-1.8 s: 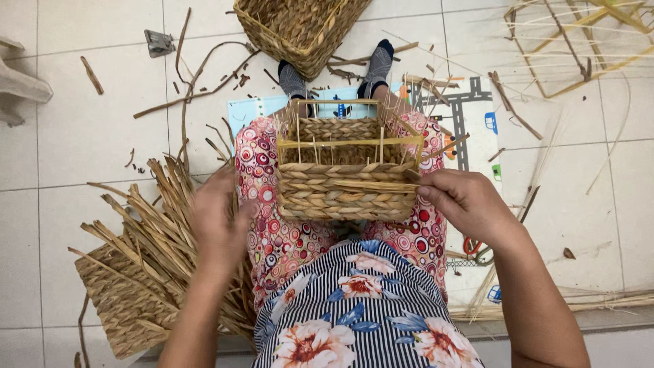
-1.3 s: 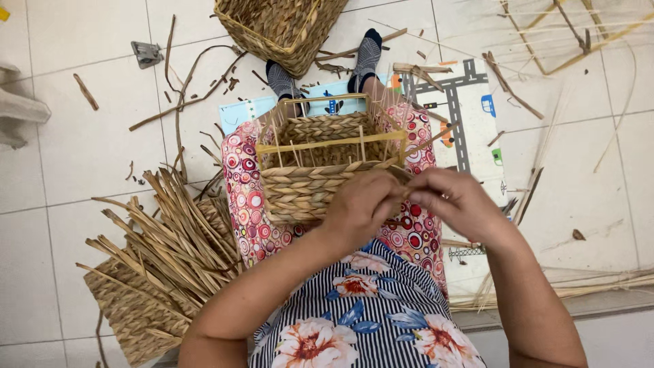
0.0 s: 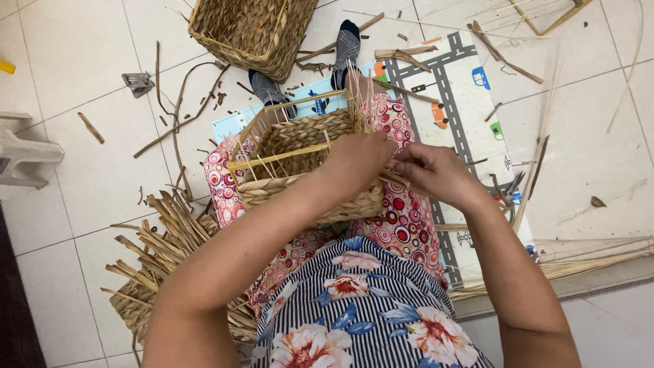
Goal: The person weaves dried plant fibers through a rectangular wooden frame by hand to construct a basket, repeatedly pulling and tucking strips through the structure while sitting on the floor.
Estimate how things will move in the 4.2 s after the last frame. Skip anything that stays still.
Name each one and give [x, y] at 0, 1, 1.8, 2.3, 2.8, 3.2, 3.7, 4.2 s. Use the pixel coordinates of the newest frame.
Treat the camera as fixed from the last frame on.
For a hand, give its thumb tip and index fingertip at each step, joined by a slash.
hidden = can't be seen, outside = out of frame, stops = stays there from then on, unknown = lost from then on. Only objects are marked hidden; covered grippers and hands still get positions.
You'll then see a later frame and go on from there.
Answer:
partly woven rectangular basket: [305, 162] [305, 163] [334, 198] [356, 156] [351, 162] [353, 161] [349, 156] [350, 155]
dried fiber strip: [396, 179] [393, 165] [349, 282] [331, 222] [302, 214] [323, 114] [387, 188] [397, 189]
left hand: [379, 162]/[384, 148] [393, 164]/[382, 149] [250, 264]/[257, 247] [262, 208]/[264, 191] [268, 193]/[264, 190] [272, 194]/[268, 193] [272, 190]/[271, 187] [272, 189]/[266, 191]
right hand: [401, 168]/[400, 165] [397, 156]/[399, 150] [470, 107]/[438, 115] [447, 135]/[438, 132] [324, 241]/[317, 235] [280, 211]/[277, 199] [281, 210]/[268, 200] [289, 198]/[290, 191]

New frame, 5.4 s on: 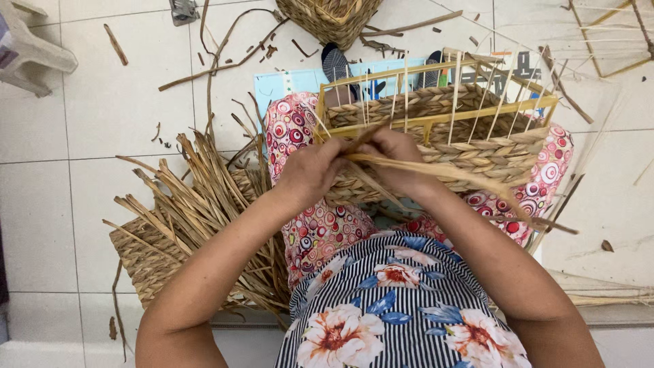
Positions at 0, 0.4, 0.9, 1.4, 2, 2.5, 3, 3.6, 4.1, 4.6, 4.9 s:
partly woven rectangular basket: [434, 133] [430, 132] [431, 134] [427, 133] [422, 131] [422, 130] [424, 131] [423, 134] [422, 130] [419, 130] [417, 127]
dried fiber strip: [450, 174] [549, 183] hidden hidden hidden hidden hidden hidden hidden hidden hidden
left hand: [347, 159]/[345, 151] [350, 146]/[346, 146] [352, 148]/[346, 141] [367, 149]/[363, 148] [359, 154]/[360, 147] [365, 145]/[357, 143] [375, 154]/[373, 148] [374, 149]/[368, 145] [371, 151]/[375, 138] [379, 145]/[373, 143] [389, 147]/[389, 137]
right hand: [362, 148]/[357, 155] [389, 167]/[393, 131] [377, 165]/[386, 154] [384, 145]/[386, 139] [372, 172]/[373, 170] [444, 172]/[442, 165] [416, 159]/[423, 154] [401, 163]/[398, 140] [391, 157]/[389, 164] [404, 152]/[410, 143] [409, 171]/[415, 155]

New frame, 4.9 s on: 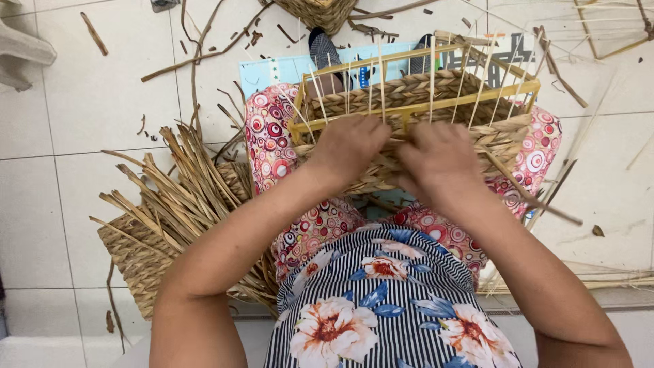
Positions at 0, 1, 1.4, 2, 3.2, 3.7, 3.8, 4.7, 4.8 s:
partly woven rectangular basket: [411, 120] [411, 123] [408, 135] [387, 129] [335, 162] [396, 131] stops
long dried fiber strip: hidden hidden hidden hidden [166, 199] [339, 175] [371, 172] [378, 169] [376, 175]
left hand: [381, 141]/[381, 130] [383, 138]/[387, 127] [385, 139]/[383, 134] [188, 220]/[185, 223] [236, 208]/[230, 200] [199, 180]/[199, 174] [218, 174]/[217, 170] [186, 160]/[194, 159] [184, 173]/[159, 163]
right hand: [402, 166]/[408, 149] [411, 158]/[409, 145] [415, 152]/[429, 155] [417, 163]/[429, 161] [290, 221]/[284, 197] [479, 176]/[478, 166] [512, 167]/[514, 155] [405, 183]/[408, 174] [406, 186]/[409, 178]

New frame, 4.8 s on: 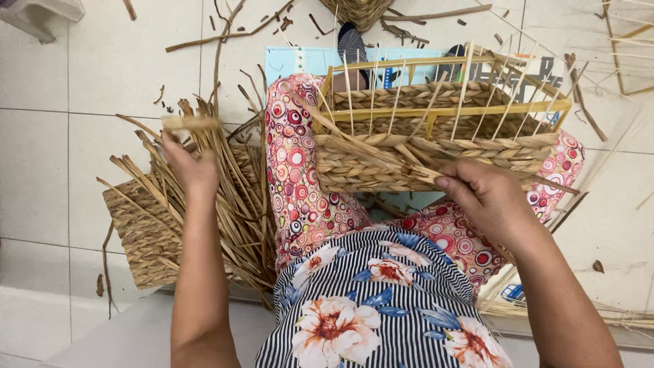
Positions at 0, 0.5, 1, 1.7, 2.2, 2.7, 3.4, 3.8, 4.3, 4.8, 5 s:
partly woven rectangular basket: [439, 125] [439, 125] [439, 125] [425, 126] [427, 127] [426, 127] [429, 126] [423, 124] stops
long dried fiber strip: [409, 169] [407, 188] [435, 170] [467, 166] [504, 162] [505, 180] [508, 137] [552, 151] [486, 100] [513, 119] hidden
left hand: [208, 140]/[184, 126] [338, 178]/[338, 174] [312, 175]/[300, 134] [389, 139]/[387, 124] [393, 155]/[391, 152] [404, 136]/[405, 122] [406, 140]/[413, 131] [402, 136]/[402, 132] [405, 139]/[408, 128] [400, 142]/[410, 122] [404, 147]/[417, 129]
right hand: [440, 184]/[443, 176] [438, 197]/[442, 191] [472, 180]/[473, 170] [434, 162]/[440, 158] [401, 149]/[407, 135] [414, 177]/[426, 155] [432, 140]/[434, 141] [427, 127]/[432, 121] [423, 122]/[427, 130] [429, 129]/[433, 127] [442, 134]/[444, 129]

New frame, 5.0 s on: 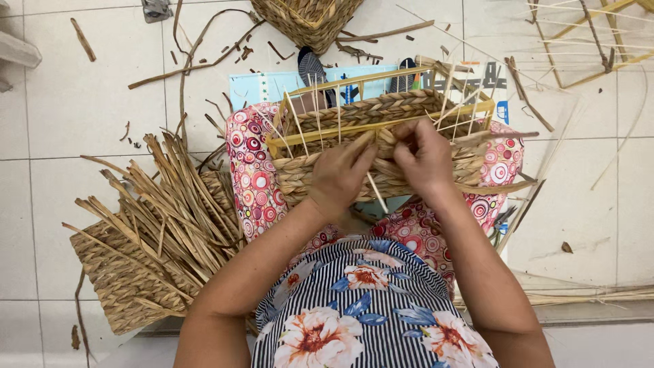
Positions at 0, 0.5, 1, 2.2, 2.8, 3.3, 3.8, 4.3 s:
left hand: [364, 157]/[373, 139] [360, 153]/[367, 144] [364, 156]/[370, 143] [370, 152]/[377, 147] [366, 162]/[368, 153] [389, 150]/[396, 145] [391, 147]/[390, 143] [393, 152]/[392, 144]
right hand: [397, 141]/[399, 136] [413, 146]/[423, 132] [443, 139]/[446, 128] [413, 149]/[410, 134] [389, 161]/[389, 150] [419, 178]/[422, 169] [409, 152]/[406, 145] [417, 161]/[410, 167]

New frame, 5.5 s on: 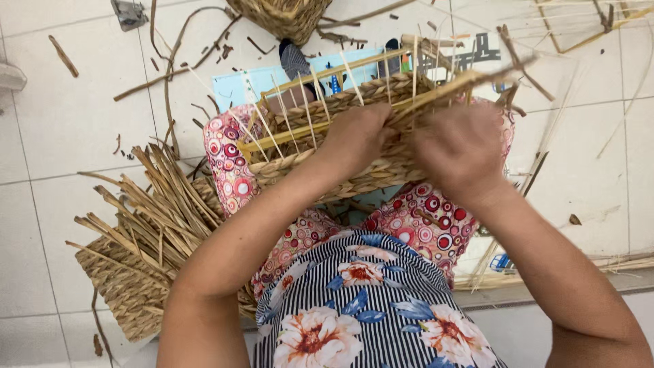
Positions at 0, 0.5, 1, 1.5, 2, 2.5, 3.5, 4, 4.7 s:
partly woven rectangular basket: [356, 131] [351, 133] [350, 127] [347, 131] stops
left hand: [390, 132]/[384, 127] [379, 131]/[379, 129] [391, 124]/[383, 122] [406, 136]/[403, 128] [402, 135]/[400, 130] [389, 124]/[391, 118] [406, 135]/[404, 132] [409, 127]/[400, 131] [411, 123]/[408, 127]
right hand: [417, 133]/[425, 128] [411, 131]/[398, 140] [427, 138]/[435, 126] [438, 128]/[450, 119] [412, 122]/[407, 116] [423, 142]/[420, 121] [534, 44]/[538, 11] [576, 108]/[563, 103] [476, 128]/[468, 103]

